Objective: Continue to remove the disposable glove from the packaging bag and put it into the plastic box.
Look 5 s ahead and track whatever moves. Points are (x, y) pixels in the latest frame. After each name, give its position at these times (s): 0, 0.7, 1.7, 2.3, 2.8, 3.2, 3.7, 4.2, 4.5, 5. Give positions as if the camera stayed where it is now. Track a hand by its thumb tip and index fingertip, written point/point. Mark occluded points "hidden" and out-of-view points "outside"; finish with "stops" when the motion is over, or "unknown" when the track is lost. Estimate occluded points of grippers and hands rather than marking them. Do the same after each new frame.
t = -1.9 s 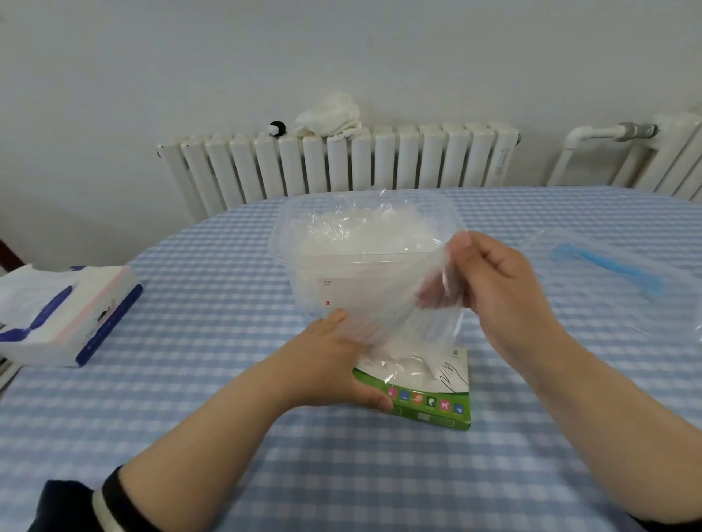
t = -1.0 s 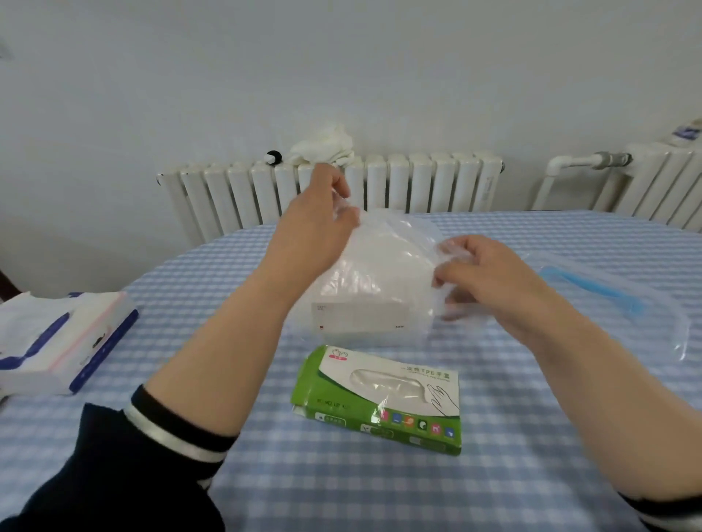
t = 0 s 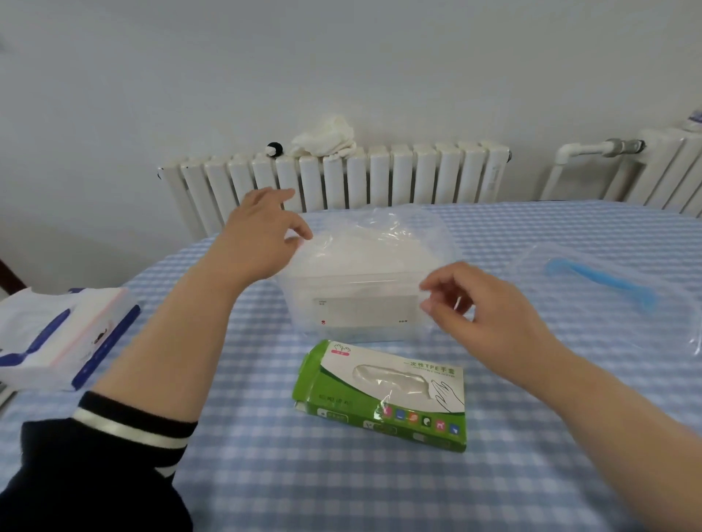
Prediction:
clear disposable glove: hidden hidden (387, 381) (470, 362) (459, 279) (386, 227) (386, 236) (386, 241) stops
left hand: (299, 235)/(311, 232) (387, 416)/(394, 343) (382, 417)/(389, 341) (390, 315)/(393, 297) (399, 211)/(403, 219) (319, 211)/(319, 203) (321, 240)/(323, 224) (390, 263)/(392, 255) (377, 269)/(389, 237) (371, 250)/(373, 261)
right hand: (422, 303)/(419, 292) (381, 389)/(369, 389) (383, 364)/(382, 372) (427, 288)/(420, 298) (449, 279)/(391, 307) (485, 255)/(406, 291) (418, 295)/(396, 292) (403, 314)/(383, 316) (414, 311)/(394, 311) (404, 324)/(387, 326)

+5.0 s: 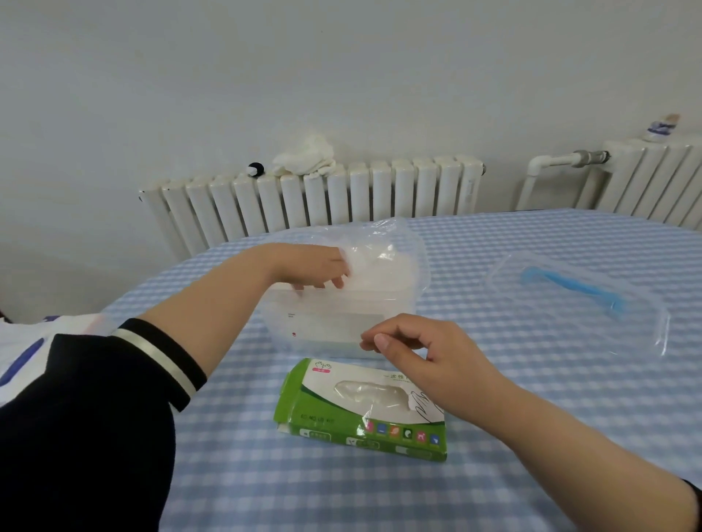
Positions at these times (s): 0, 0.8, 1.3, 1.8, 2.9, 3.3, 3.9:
clear disposable glove: (362, 258) (343, 257) (343, 257) (343, 257) hidden hidden hidden
clear disposable glove: hidden hidden hidden (358, 380) (348, 264) (345, 262) (333, 280)
left hand: (347, 266)/(351, 275) (255, 194)/(266, 180) (364, 416)/(374, 343) (353, 426)/(375, 360) (322, 220)/(320, 199) (284, 249)/(287, 235) (306, 259)/(304, 271)
right hand: (377, 338)/(359, 340) (364, 372)/(353, 369) (364, 397)/(339, 389) (365, 366)/(366, 374) (391, 330)/(364, 344) (385, 340)/(358, 354) (308, 253)/(292, 258)

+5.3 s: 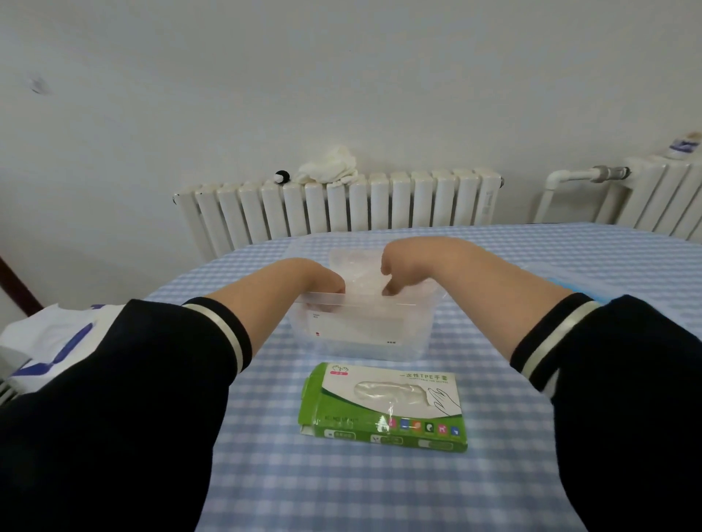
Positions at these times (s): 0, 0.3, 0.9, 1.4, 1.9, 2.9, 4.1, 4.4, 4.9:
clear disposable glove: hidden hidden hidden hidden (368, 389) (401, 277) (366, 270) (354, 275) (358, 274)
left hand: (331, 305)/(326, 311) (333, 298)/(327, 303) (369, 307)/(369, 310) (361, 445)/(375, 367) (360, 445)/(375, 371) (360, 215)/(351, 197) (338, 269)/(331, 255) (334, 260)/(328, 267) (330, 290)/(334, 291)
right hand: (381, 291)/(389, 273) (402, 252)/(411, 256) (365, 349)/(364, 347) (376, 401)/(351, 396) (375, 380)/(373, 387) (444, 270)/(391, 295) (429, 269)/(402, 277) (363, 252)/(338, 253) (384, 293)/(382, 284)

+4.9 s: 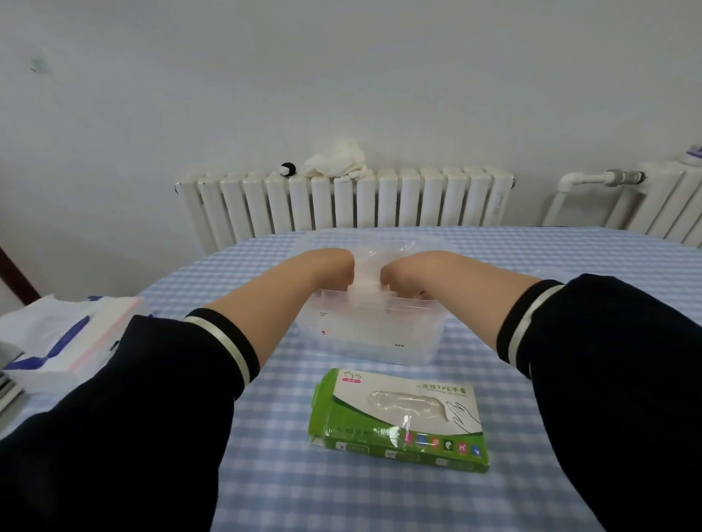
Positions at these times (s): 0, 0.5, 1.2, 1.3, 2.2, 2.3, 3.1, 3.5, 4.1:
green and white glove carton: (398, 420) (398, 420) (398, 420) (398, 420) (405, 431) (406, 432) (399, 421) stops
clear disposable glove: hidden hidden hidden hidden (393, 391) (391, 374) (420, 401) (452, 284) (372, 253)
left hand: (338, 289)/(342, 290) (330, 301)/(327, 298) (378, 305)/(381, 302) (385, 327)/(387, 323) (382, 455)/(384, 390) (382, 458)/(389, 388) (441, 334)/(449, 329) (401, 221)/(385, 216) (346, 234)/(355, 237)
right hand: (394, 295)/(391, 284) (418, 286)/(419, 286) (397, 361)/(392, 362) (395, 376)/(387, 378) (391, 358)/(392, 365) (411, 327)/(411, 336) (412, 333)/(392, 345) (469, 295)/(448, 302) (373, 261)/(384, 231)

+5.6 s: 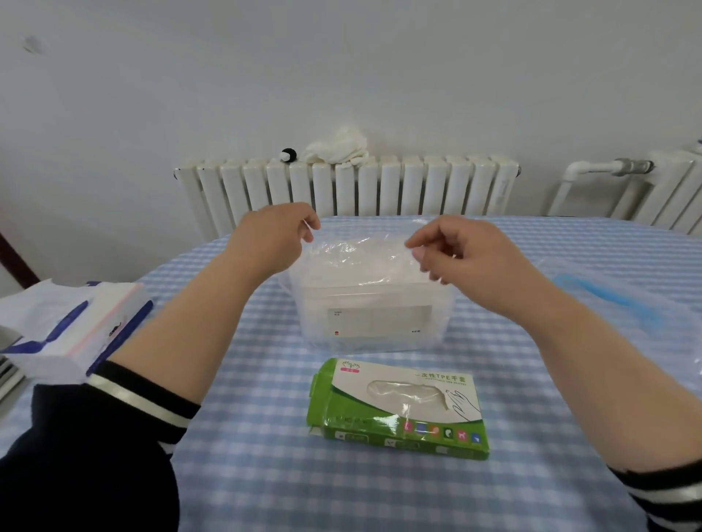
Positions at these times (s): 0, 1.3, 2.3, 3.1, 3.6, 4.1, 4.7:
green and white glove carton: (397, 408) (408, 419) (397, 409) (397, 409) (397, 409) (397, 409) (395, 416)
clear disposable glove: hidden (401, 367) (426, 327) (386, 247) (367, 267) (375, 259) (375, 259)
left hand: (292, 223)/(313, 222) (389, 424)/(383, 358) (446, 241)/(440, 206) (317, 236)/(331, 235) (321, 276)/(312, 273) (327, 271)/(329, 238) (377, 323)/(395, 322)
right hand: (413, 257)/(405, 254) (404, 330)/(396, 340) (481, 247)/(395, 276) (431, 218)/(431, 196) (394, 304)/(392, 296) (405, 245)/(407, 242) (397, 390)/(364, 386)

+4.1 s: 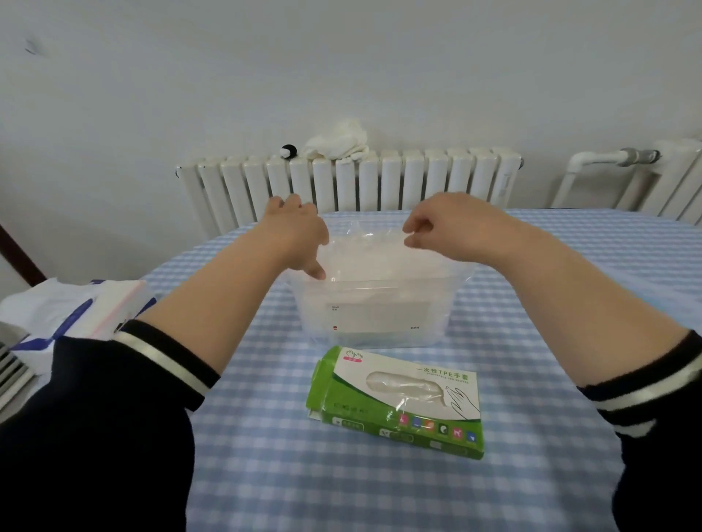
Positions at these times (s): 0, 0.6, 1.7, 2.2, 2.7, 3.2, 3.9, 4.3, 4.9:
clear disposable glove: hidden hidden (429, 327) (408, 327) (402, 302) (395, 281) (364, 255) (369, 251) (375, 257)
left hand: (327, 266)/(329, 234) (375, 317)/(393, 317) (405, 345)/(409, 288) (404, 271)/(398, 260) (374, 231)/(365, 210) (406, 214)/(406, 188) (373, 223)/(375, 196) (346, 282)/(361, 272) (329, 260)/(334, 262)
right hand: (403, 239)/(406, 236) (397, 384)/(364, 380) (439, 302)/(421, 324) (436, 302)/(437, 333) (467, 254)/(435, 313) (439, 278)/(434, 280) (374, 278)/(371, 252) (365, 284)/(363, 274) (410, 217)/(401, 211)

